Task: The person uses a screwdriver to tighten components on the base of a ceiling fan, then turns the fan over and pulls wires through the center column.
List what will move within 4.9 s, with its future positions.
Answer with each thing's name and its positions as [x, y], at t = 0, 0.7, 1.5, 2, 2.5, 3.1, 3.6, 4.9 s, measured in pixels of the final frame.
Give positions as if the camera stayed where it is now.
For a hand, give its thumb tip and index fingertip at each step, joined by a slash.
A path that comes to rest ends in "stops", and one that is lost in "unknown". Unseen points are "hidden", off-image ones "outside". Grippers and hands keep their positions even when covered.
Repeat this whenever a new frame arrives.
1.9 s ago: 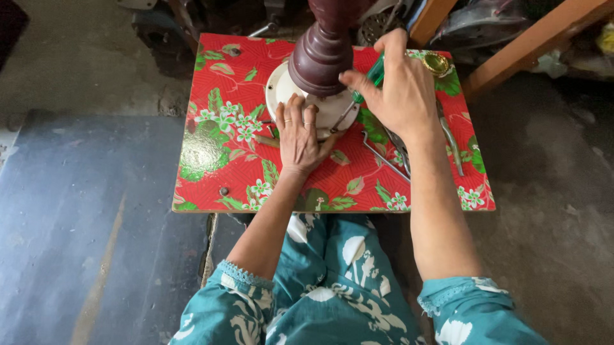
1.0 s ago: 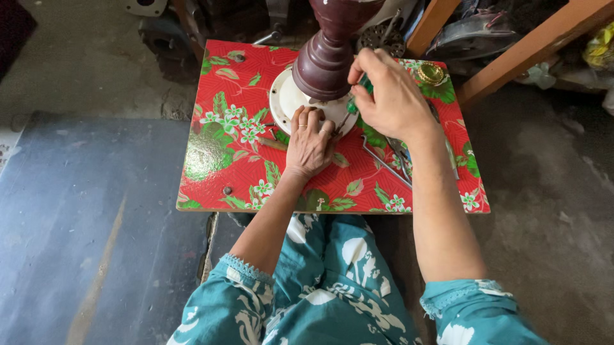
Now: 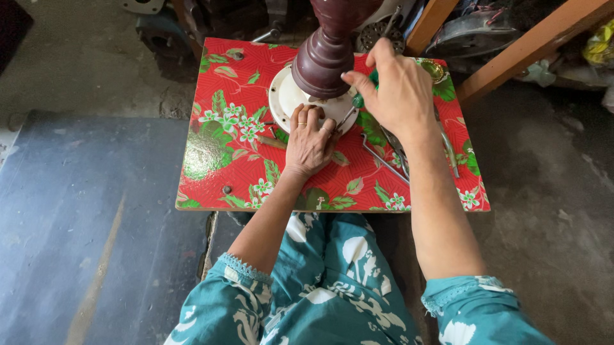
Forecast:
green-handled screwdriver: [359, 100] [362, 101] [367, 98] [366, 93] [352, 114] [334, 115] stops
right hand: [346, 75]/[374, 61] [358, 81]/[382, 67] [371, 78]/[383, 65] [386, 77]/[396, 75] [370, 109]/[378, 107] [343, 118]/[360, 111] stops

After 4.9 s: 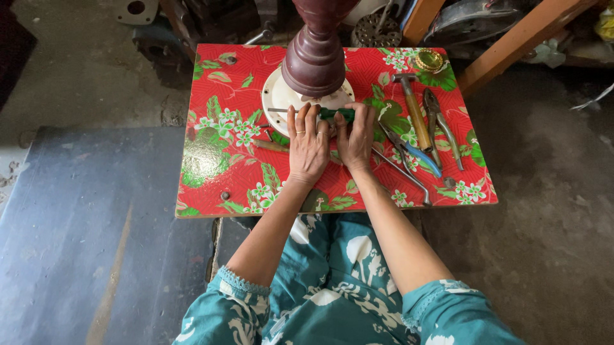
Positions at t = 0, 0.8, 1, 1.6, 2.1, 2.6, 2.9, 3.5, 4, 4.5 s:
small dark screws: [266, 129] [266, 129] [266, 129] [266, 129] [266, 129] hidden hidden hidden [245, 117] [250, 118]
left hand: [329, 132]/[322, 123] [328, 131]/[323, 121] [327, 132]/[323, 122] [327, 130]/[320, 128] [324, 128]/[321, 124] [256, 117]/[252, 119] [253, 124]/[247, 127] [267, 131]/[236, 109] [253, 125]/[251, 115] [245, 127]/[251, 115]

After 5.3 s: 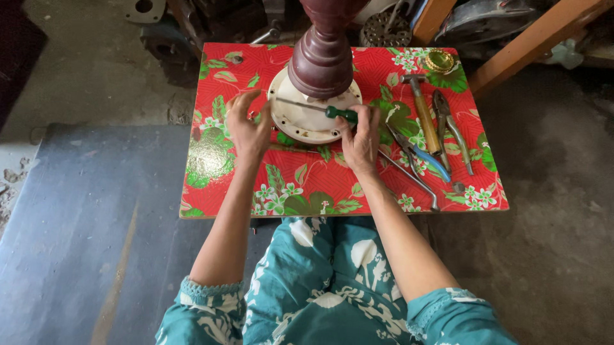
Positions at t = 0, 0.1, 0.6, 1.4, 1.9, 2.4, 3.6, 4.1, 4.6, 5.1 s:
maroon and white ceiling fan assembly: [320, 71] [320, 71] [326, 68] [319, 70] [319, 70] [316, 73] [322, 76] [321, 72] [320, 76] [333, 73]
green-handled screwdriver: [331, 112] [336, 110] [334, 111] [331, 112] [342, 152] [341, 152] [345, 157] stops
left hand: [268, 104]/[258, 91] [285, 101]/[266, 71] [348, 92]/[306, 22] [253, 56]/[262, 70] [270, 84]/[285, 74] [317, 112]/[282, 77] [335, 143]/[270, 93] [326, 129]/[268, 93] [290, 90]/[266, 94] [296, 91]/[270, 106]
right hand: [337, 118]/[352, 109] [340, 117]/[355, 109] [338, 116]/[356, 110] [336, 118]/[354, 110] [352, 114]/[362, 122] [361, 120]/[365, 111] [343, 92]/[346, 75] [341, 87]/[349, 72] [340, 93]/[347, 76] [327, 92]/[331, 85]

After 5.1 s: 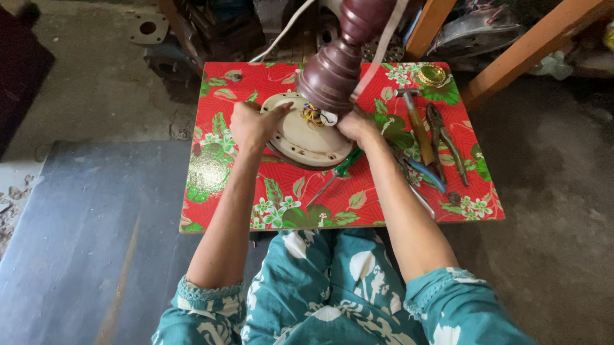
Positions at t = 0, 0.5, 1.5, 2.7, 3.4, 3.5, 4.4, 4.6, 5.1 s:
maroon and white ceiling fan assembly: [326, 89] [346, 79] [343, 77] [328, 78] stops
left hand: [290, 108]/[265, 123] [302, 93]/[273, 98] [315, 74]/[296, 78] [304, 91]/[285, 67] [328, 105]/[295, 65] [330, 109]/[294, 67] [323, 55]/[308, 56] [325, 67]/[315, 65] [326, 69]/[319, 69]
right hand: [321, 108]/[325, 100] [336, 112]/[334, 115] [359, 108]/[349, 108] [383, 92]/[376, 88] [320, 110]/[354, 66] [326, 108]/[354, 63] [343, 85]/[335, 69] [349, 71]/[340, 68] [350, 67]/[358, 79]

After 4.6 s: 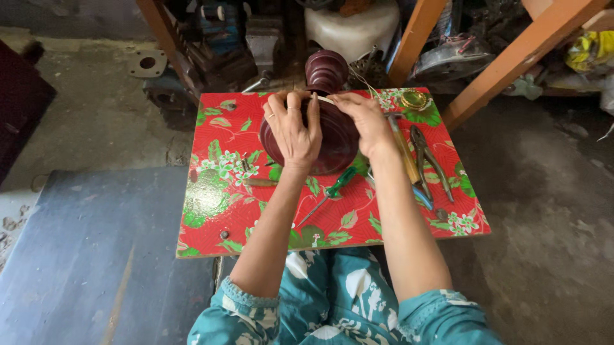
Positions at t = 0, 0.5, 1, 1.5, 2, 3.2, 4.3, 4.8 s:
maroon and white ceiling fan assembly: [319, 110] [320, 110] [311, 106] [294, 112] [285, 113] [303, 113] stops
left hand: [316, 98]/[306, 96] [317, 100]/[311, 100] [307, 95]/[300, 96] [310, 102]/[316, 104] [324, 99]/[326, 112] [306, 145]/[310, 140] [304, 125]/[312, 129] [301, 126]/[309, 127]
right hand: [338, 101]/[331, 98] [340, 97]/[347, 108] [316, 122]/[337, 106] [322, 114]/[336, 105] [326, 107]/[340, 105] [364, 143]/[371, 130] [349, 143]/[355, 133] [304, 193]/[322, 149]

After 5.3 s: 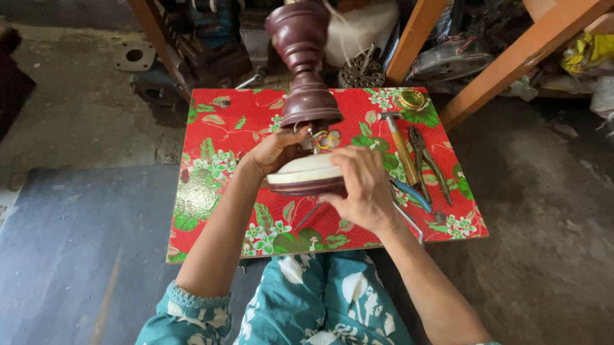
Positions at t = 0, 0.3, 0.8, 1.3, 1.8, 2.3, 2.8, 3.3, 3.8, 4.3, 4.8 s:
maroon and white ceiling fan assembly: [311, 112] [314, 115] [307, 108] [311, 113] [311, 128] stops
left hand: [306, 131]/[320, 126] [311, 141]/[324, 126] [308, 150]/[315, 125] [308, 135]/[307, 123] [308, 152]/[302, 123] [297, 137]/[300, 135] [300, 143]/[302, 143] stops
right hand: [319, 201]/[332, 158] [316, 193]/[319, 173] [299, 187]/[304, 165] [298, 187]/[300, 170] [298, 194]/[297, 180] [301, 155]/[344, 119] [297, 163]/[322, 91] [330, 155]/[335, 129] [330, 140]/[331, 133] [331, 146]/[330, 137] [325, 147]/[326, 135]

